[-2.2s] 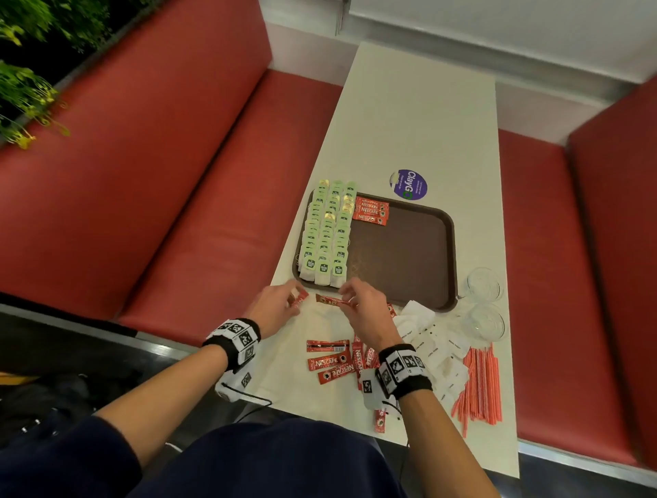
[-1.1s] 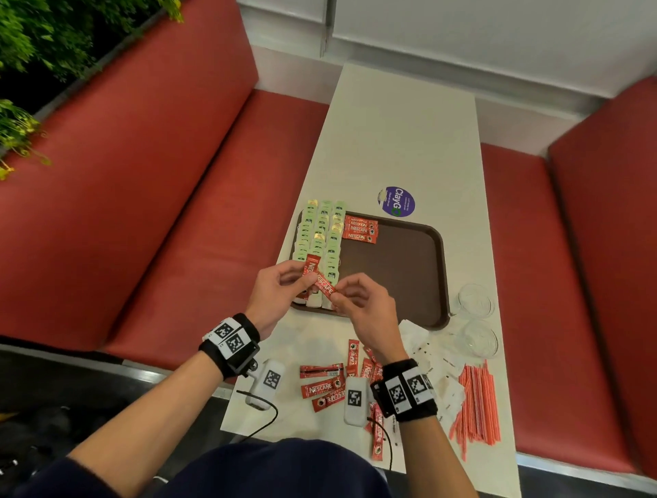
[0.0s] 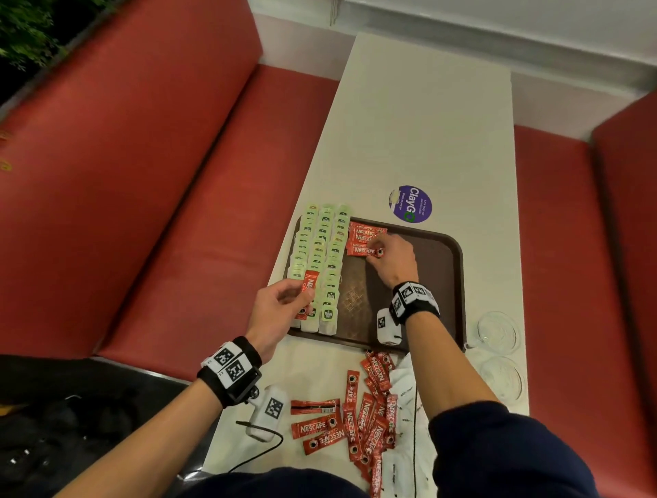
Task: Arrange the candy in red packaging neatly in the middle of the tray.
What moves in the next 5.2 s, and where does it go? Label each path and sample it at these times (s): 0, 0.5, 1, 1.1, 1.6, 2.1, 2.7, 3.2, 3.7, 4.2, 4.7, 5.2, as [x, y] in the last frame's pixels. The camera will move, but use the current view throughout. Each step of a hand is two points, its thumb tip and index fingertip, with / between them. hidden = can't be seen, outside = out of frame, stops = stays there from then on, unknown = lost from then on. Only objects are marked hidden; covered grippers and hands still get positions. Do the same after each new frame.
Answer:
red Nescafe sachet: [307, 290] [305, 288] [309, 290] [309, 287] [321, 280] [338, 284] [373, 262] [361, 255] [362, 251] [365, 257] stops
bunch of red Nescafe sachets: [320, 423] [320, 423] [320, 423] [320, 423] [320, 423] [320, 423] [320, 423] [320, 423] [320, 423] [320, 423] [338, 420] [338, 379]
left hand: [311, 292]/[312, 285] [309, 289]/[309, 281] [309, 288]/[304, 277] [310, 286]/[305, 275] [310, 273]/[316, 277] [324, 281]/[322, 274] [286, 277]/[287, 268] [280, 293]/[282, 282] [280, 293]/[282, 281] [285, 328]/[292, 321] [330, 448]/[328, 392] [309, 395]/[316, 374]
right hand: [369, 258]/[370, 247] [363, 250]/[366, 244] [364, 246]/[370, 237] [362, 238]/[369, 232] [343, 288]/[340, 287] [356, 286]/[360, 274] [375, 272]/[380, 259] [361, 262]/[365, 251] [366, 254]/[367, 245] [369, 299]/[370, 296] [340, 437]/[373, 392] [354, 397]/[361, 386]

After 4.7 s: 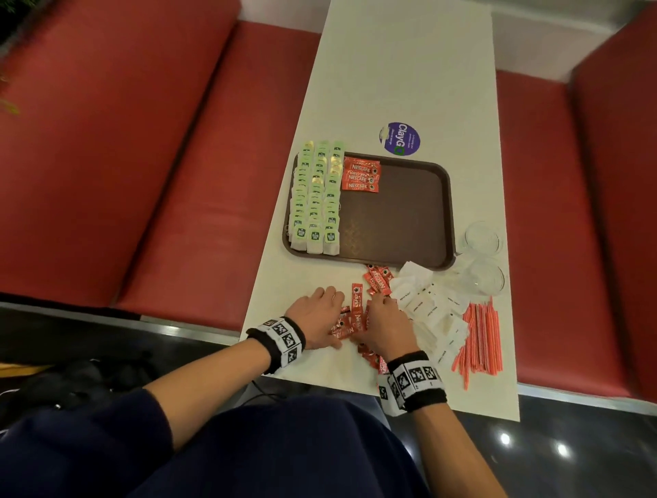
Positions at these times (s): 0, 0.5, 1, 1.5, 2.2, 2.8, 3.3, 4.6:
bunch of red Nescafe sachets: [347, 323] [344, 290] [306, 253] [314, 245] [303, 211] [320, 197] [305, 181] [303, 175]
red Nescafe sachet: hidden hidden hidden [333, 253] [343, 218] [338, 218] [348, 196] [349, 188]
left hand: [341, 343]/[336, 301] [319, 302]/[324, 286] [306, 242]/[304, 249] [309, 226]/[310, 232] [325, 208]/[327, 206] [343, 206]/[343, 202] [329, 183]/[327, 180] [327, 173]/[324, 174]
right hand: [350, 336]/[376, 299] [359, 302]/[364, 294] [323, 279]/[332, 266] [320, 256]/[324, 257] [333, 222]/[345, 224] [349, 197]/[350, 196] [353, 216]/[359, 208] [351, 197]/[354, 184]

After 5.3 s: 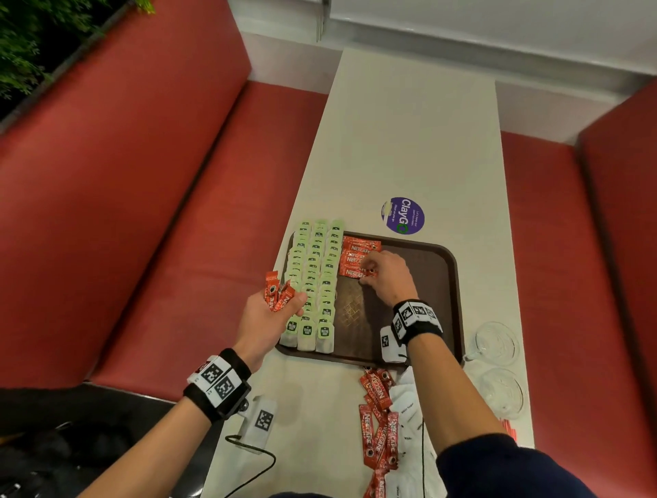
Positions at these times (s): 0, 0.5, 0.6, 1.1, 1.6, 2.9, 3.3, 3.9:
bunch of red Nescafe sachets: [278, 294] [275, 296] [275, 296] [287, 297] [291, 299] [309, 306] [300, 286] [302, 291]
red Nescafe sachet: hidden hidden hidden hidden hidden [340, 320] [332, 315] [350, 301]
left hand: [302, 293]/[299, 303] [300, 297]/[297, 305] [299, 297]/[297, 307] [313, 299]/[309, 300] [317, 301]/[316, 298] [331, 309]/[338, 302] [321, 288]/[322, 287] [325, 288]/[324, 280]
right hand: [361, 282]/[364, 270] [360, 274]/[359, 274] [360, 273]/[362, 270] [361, 268]/[363, 250] [359, 265]/[362, 245] [349, 301]/[359, 299] [333, 318]/[350, 304] [352, 313]/[356, 292]

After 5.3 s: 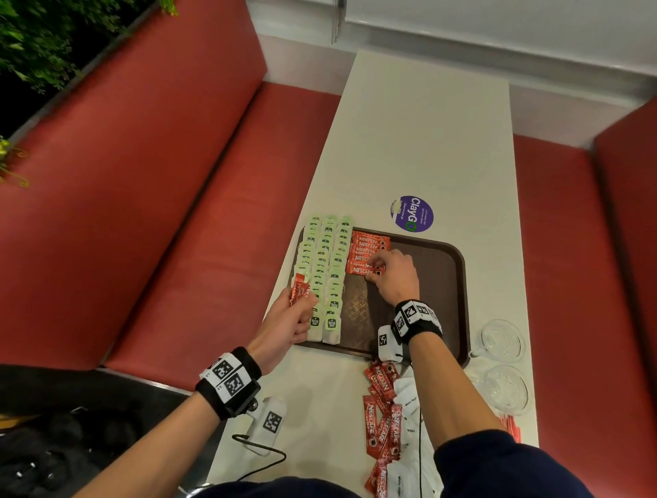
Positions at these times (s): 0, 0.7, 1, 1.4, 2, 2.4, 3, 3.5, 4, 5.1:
bunch of red Nescafe sachets: [300, 291] [319, 304] [314, 307] [311, 299] [310, 287] [306, 284] [298, 288] [295, 294] [307, 295] [310, 298]
red Nescafe sachet: hidden hidden [336, 311] [347, 293] [345, 322] [353, 301] [375, 276] [363, 275] stops
left hand: [315, 297]/[313, 297] [327, 299]/[341, 299] [333, 309]/[336, 312] [334, 301]/[337, 295] [341, 294]/[333, 297] [334, 289]/[327, 303] [321, 289]/[315, 302] [316, 298]/[310, 308] [309, 293]/[307, 297] [336, 306]/[333, 316]
right hand: [367, 275]/[371, 263] [333, 302]/[339, 303] [347, 292]/[358, 308] [346, 296]/[347, 293] [338, 314]/[350, 294] [346, 307]/[356, 292] [376, 284]/[378, 271] [365, 279]/[367, 269] [360, 266]/[364, 262] [334, 327]/[363, 320]

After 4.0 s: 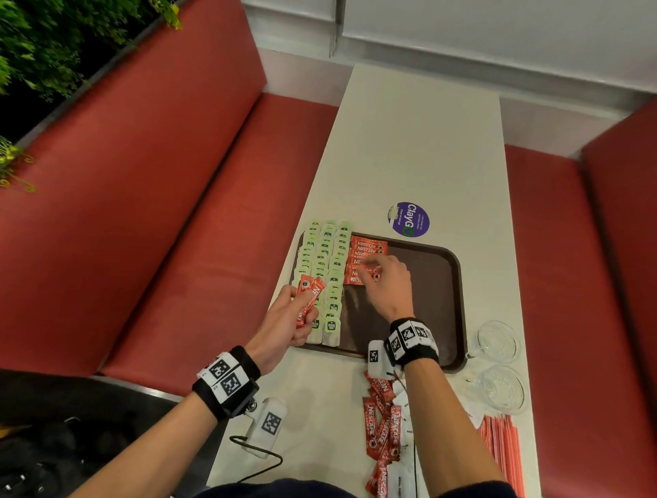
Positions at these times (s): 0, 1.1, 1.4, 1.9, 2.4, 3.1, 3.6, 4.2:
bunch of red Nescafe sachets: [308, 297] [313, 297] [295, 282] [312, 281] [302, 292] [299, 294] [308, 289] [316, 319]
red Nescafe sachet: hidden [357, 346] [346, 303] [366, 296] [374, 289] [360, 286] [360, 285] hidden
left hand: [310, 294]/[309, 298] [339, 304]/[335, 315] [327, 282]/[327, 286] [337, 278]/[336, 283] [320, 287]/[320, 282] [315, 288]/[314, 292] [311, 298]/[325, 294] [340, 322]/[346, 314]
right hand: [359, 269]/[363, 265] [336, 324]/[365, 317] [363, 312]/[373, 308] [361, 308]/[368, 287] [376, 296]/[379, 285] [360, 291]/[364, 281] [361, 284]/[367, 274] [359, 297]/[357, 301]

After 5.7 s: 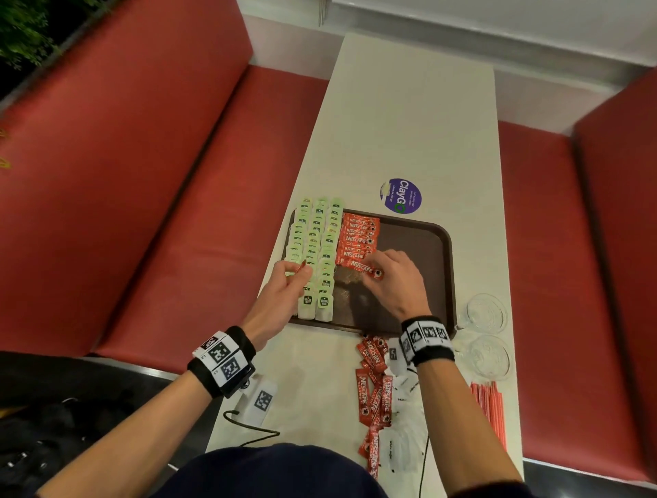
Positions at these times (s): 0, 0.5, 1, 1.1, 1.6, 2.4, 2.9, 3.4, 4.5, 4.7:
red Nescafe sachet: [303, 267] [292, 275] [298, 279] [303, 279] [315, 286] [335, 290] [358, 274] [352, 270] [354, 281] [354, 281]
left hand: [307, 266]/[306, 273] [284, 277]/[279, 284] [292, 273]/[290, 285] [296, 271]/[295, 283] [321, 292]/[322, 275] [321, 286]/[319, 277] [280, 280]/[279, 273] [273, 305]/[274, 283] [371, 359]/[384, 343] [365, 375]/[383, 346]
right hand: [363, 275]/[367, 264] [354, 270]/[355, 261] [348, 253]/[352, 247] [338, 250]/[338, 249] [352, 289]/[345, 281] [336, 302]/[339, 284] [364, 282]/[364, 271] [356, 274]/[354, 264] [375, 381]/[394, 381] [358, 410]/[387, 386]

